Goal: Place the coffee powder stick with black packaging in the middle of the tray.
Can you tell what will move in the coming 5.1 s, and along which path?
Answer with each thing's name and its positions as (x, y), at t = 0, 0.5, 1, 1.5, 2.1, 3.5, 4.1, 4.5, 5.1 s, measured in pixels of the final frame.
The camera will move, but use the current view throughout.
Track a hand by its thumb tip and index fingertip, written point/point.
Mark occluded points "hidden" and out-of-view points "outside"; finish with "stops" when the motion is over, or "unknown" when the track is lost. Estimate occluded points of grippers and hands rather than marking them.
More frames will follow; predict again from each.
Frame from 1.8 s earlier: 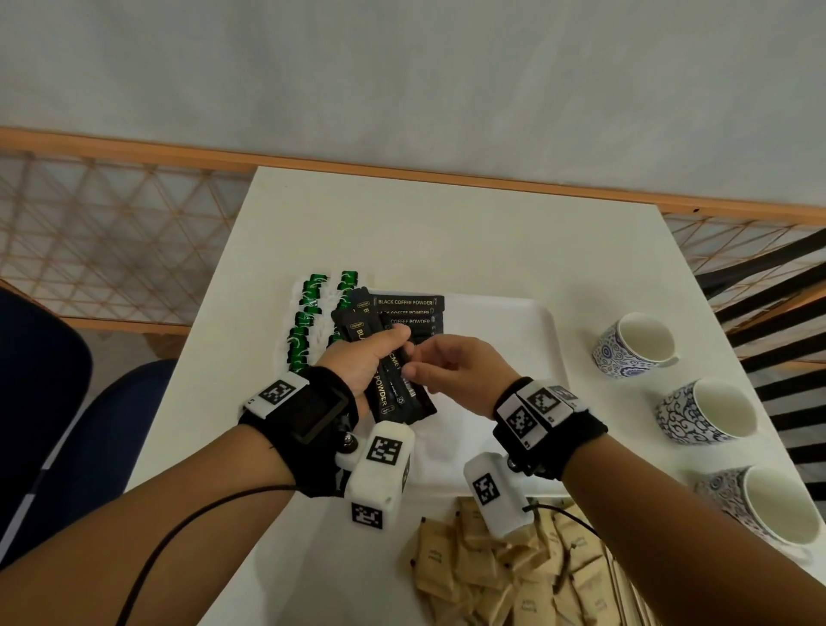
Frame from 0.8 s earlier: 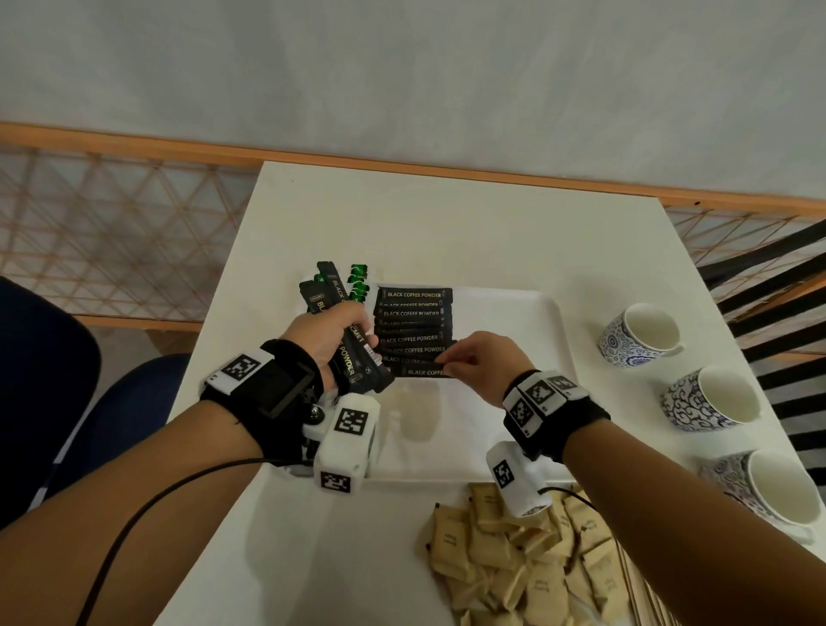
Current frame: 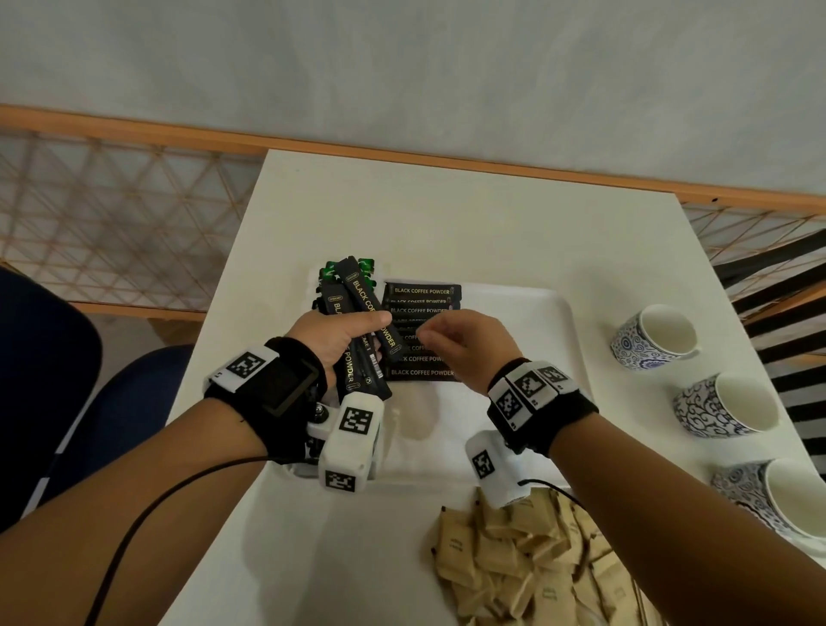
bunch of black coffee sticks: (354, 336) (348, 331) (340, 332) (343, 332) (354, 337) (362, 343) (340, 363) (326, 344) (344, 361)
black coffee powder stick: (372, 307) (413, 334) (418, 382) (419, 382) (425, 387) (425, 387) (425, 387) hidden hidden
black coffee powder stick: hidden hidden hidden (375, 328) (429, 337) (422, 398) stops
black coffee powder stick: hidden hidden hidden hidden hidden (387, 348) (421, 361) (422, 411) (422, 409)
left hand: (392, 321)/(384, 320) (376, 298)/(373, 309) (363, 305)/(364, 293) (378, 308)/(373, 306) (379, 294)/(377, 307) (415, 303)/(406, 322) (388, 321)/(372, 342) (331, 299)/(336, 321) (361, 297)/(358, 332)
right hand: (421, 333)/(419, 336) (438, 340)/(428, 337) (444, 377)/(438, 374) (438, 376)/(440, 370) (445, 347)/(437, 342) (402, 356)/(397, 352) (440, 366)/(429, 363) (449, 400)/(440, 400) (441, 401)/(444, 398)

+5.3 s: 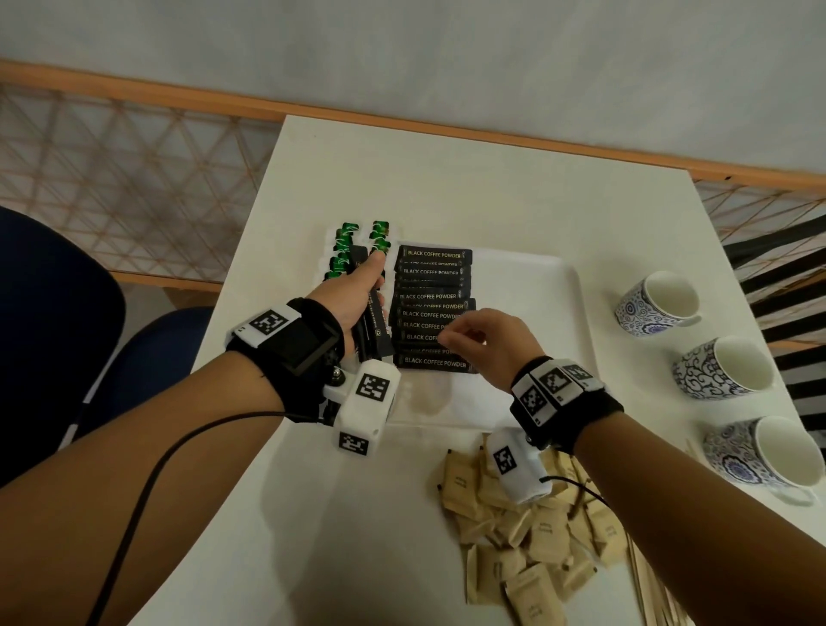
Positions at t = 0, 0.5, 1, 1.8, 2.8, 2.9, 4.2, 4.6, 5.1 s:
bunch of black coffee sticks: (369, 314) (393, 336) (387, 354) (359, 332) (374, 348) (377, 350) (372, 341) (384, 341) (395, 348)
black coffee powder stick: hidden (404, 348) (455, 377) (437, 386) (450, 381) stops
black coffee powder stick: hidden hidden hidden hidden (425, 324) (430, 320) (443, 384) stops
left hand: (383, 252)/(382, 285) (422, 274)/(438, 305) (427, 323)/(424, 329) (379, 296)/(374, 308) (416, 311)/(416, 303) (424, 307)/(421, 308) (372, 310)/(394, 303) (390, 299)/(409, 301) (410, 281)/(434, 305)
right hand: (438, 334)/(443, 342) (399, 351)/(408, 341) (473, 362)/(455, 360) (453, 368)/(447, 366) (453, 329)/(444, 328) (454, 342)/(444, 334) (463, 379)/(464, 378) (463, 372)/(461, 371) (459, 333)/(456, 353)

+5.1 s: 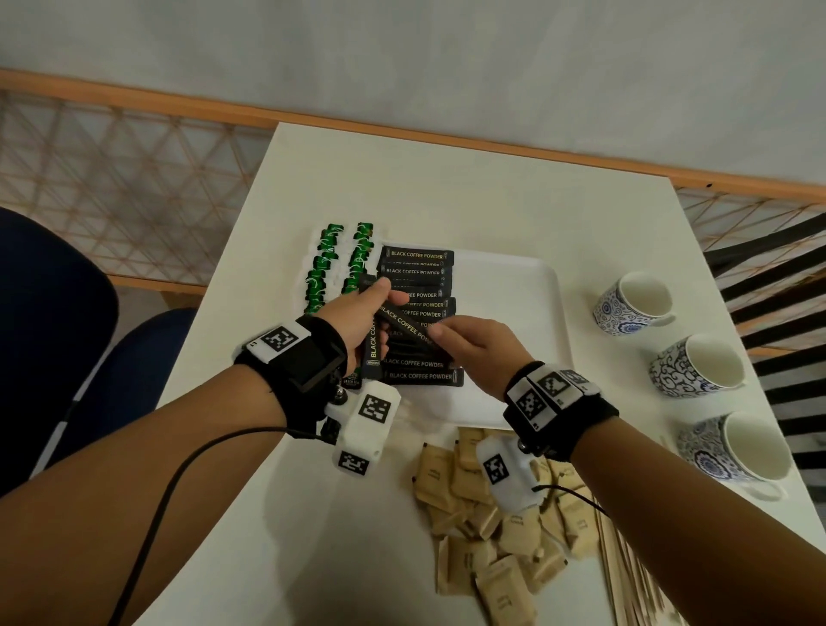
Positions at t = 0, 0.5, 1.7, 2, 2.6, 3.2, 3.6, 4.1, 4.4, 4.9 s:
black coffee powder stick: (408, 325) (412, 380) (426, 391) stops
black coffee powder stick: hidden (345, 328) (428, 350) (424, 330) (441, 404) (426, 408) stops
left hand: (386, 277)/(409, 300) (344, 297)/(357, 300) (398, 335)/(401, 321) (429, 334)/(430, 333) (431, 378)/(441, 373) (414, 390)/(428, 381) (409, 369)/(431, 359) (416, 362)/(431, 341) (413, 351)/(428, 333) (409, 315)/(426, 283)
right hand: (432, 328)/(430, 347) (444, 373)/(432, 368) (463, 357)/(455, 354) (427, 353)/(435, 356) (474, 377)/(467, 375) (476, 382)/(471, 365) (475, 371)/(467, 349) (469, 354)/(462, 329) (467, 351)/(455, 331) (474, 319)/(470, 286)

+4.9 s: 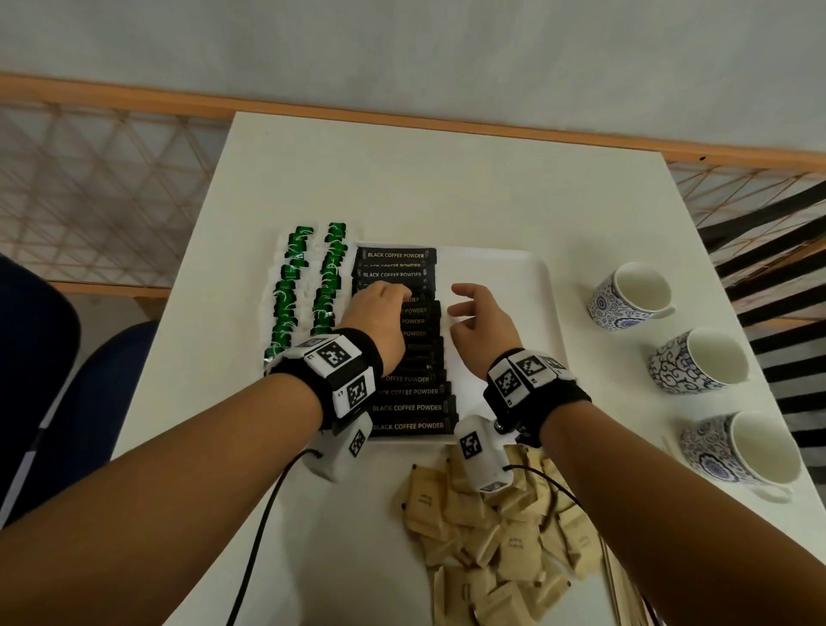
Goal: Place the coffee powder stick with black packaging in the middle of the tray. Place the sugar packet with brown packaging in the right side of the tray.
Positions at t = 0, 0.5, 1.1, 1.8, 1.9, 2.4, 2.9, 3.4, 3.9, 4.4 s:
bunch of brown sugar packets: hidden hidden (507, 490) (503, 501) (500, 499) (500, 488) (494, 466) (476, 435) (494, 383) (427, 288)
brown sugar packet: hidden hidden hidden hidden hidden hidden hidden hidden (524, 371) (490, 270)
left hand: (390, 325)/(407, 287) (405, 322)/(419, 291) (470, 561)/(472, 443) (490, 558)/(454, 454) (487, 551)/(455, 451) (500, 523)/(483, 461) (477, 480)/(479, 470) (445, 428)/(441, 404) (499, 394)/(492, 361) (434, 285)/(424, 265)
right hand: (461, 324)/(455, 288) (468, 325)/(455, 292) (566, 503)/(558, 465) (536, 530)/(523, 455) (528, 521)/(510, 452) (505, 519)/(486, 450) (505, 475)/(495, 445) (523, 438)/(522, 429) (500, 386)/(511, 368) (501, 276)/(486, 257)

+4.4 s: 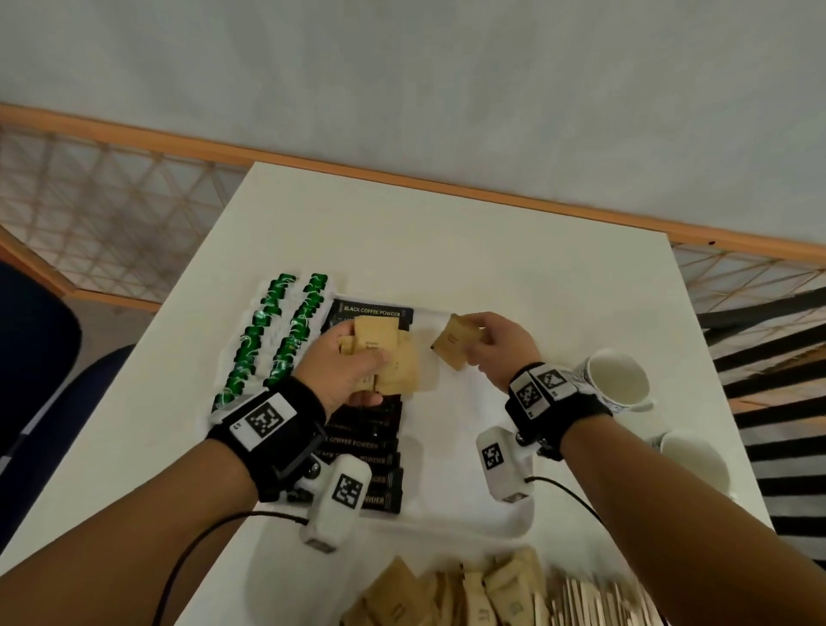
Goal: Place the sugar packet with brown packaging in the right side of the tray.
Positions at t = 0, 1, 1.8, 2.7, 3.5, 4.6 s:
bunch of brown sugar packets: (382, 354) (387, 335) (380, 342) (388, 349) (368, 342) (380, 343)
brown sugar packet: (456, 341) (426, 315) stops
brown sugar packet: hidden hidden (438, 337) (457, 327) (461, 317) (461, 317)
brown sugar packet: hidden hidden hidden (393, 345) (438, 328) (424, 331)
left hand: (391, 351)/(384, 329) (395, 332)/(387, 314) (393, 343)/(384, 324) (402, 351)/(392, 334) (375, 352)/(377, 326) (385, 346)/(382, 329)
right hand: (471, 346)/(459, 325) (440, 307)/(452, 298) (453, 341)/(445, 328) (470, 324)/(476, 308) (452, 320)/(447, 325) (437, 317)/(431, 316)

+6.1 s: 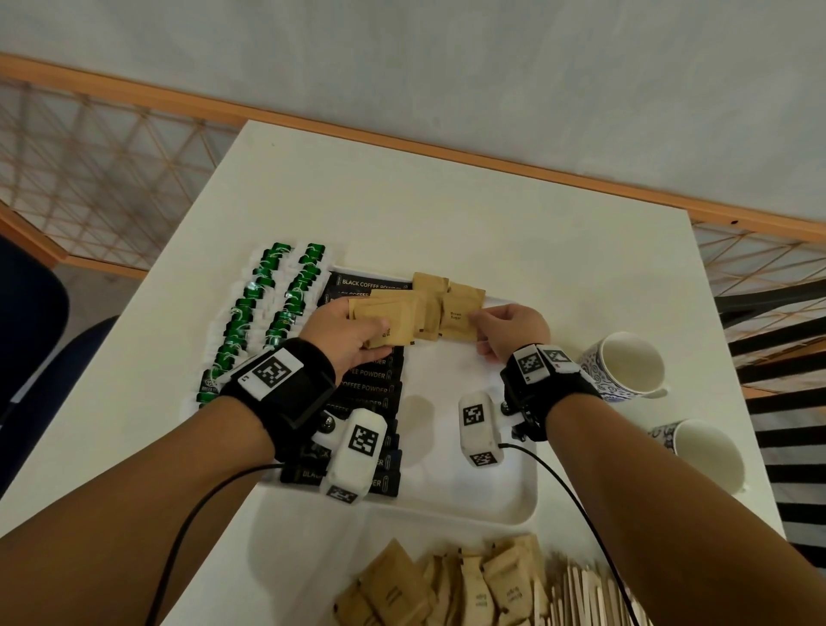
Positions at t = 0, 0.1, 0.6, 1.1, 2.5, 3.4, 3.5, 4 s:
brown sugar packet: hidden hidden hidden hidden (400, 328) (413, 339) (419, 344) (426, 345)
left hand: (389, 324)/(386, 307) (390, 324)/(390, 307) (377, 324)/(378, 299) (373, 324)/(370, 301) (387, 328)/(393, 303) (397, 338)/(399, 302) (404, 339)/(403, 304) (412, 337)/(414, 326)
right hand: (472, 309)/(472, 319) (477, 306)/(477, 315) (453, 316)/(451, 312) (447, 339)/(441, 330) (468, 340)/(472, 330) (463, 332)/(458, 329) (447, 330)/(442, 329) (437, 344)/(443, 345)

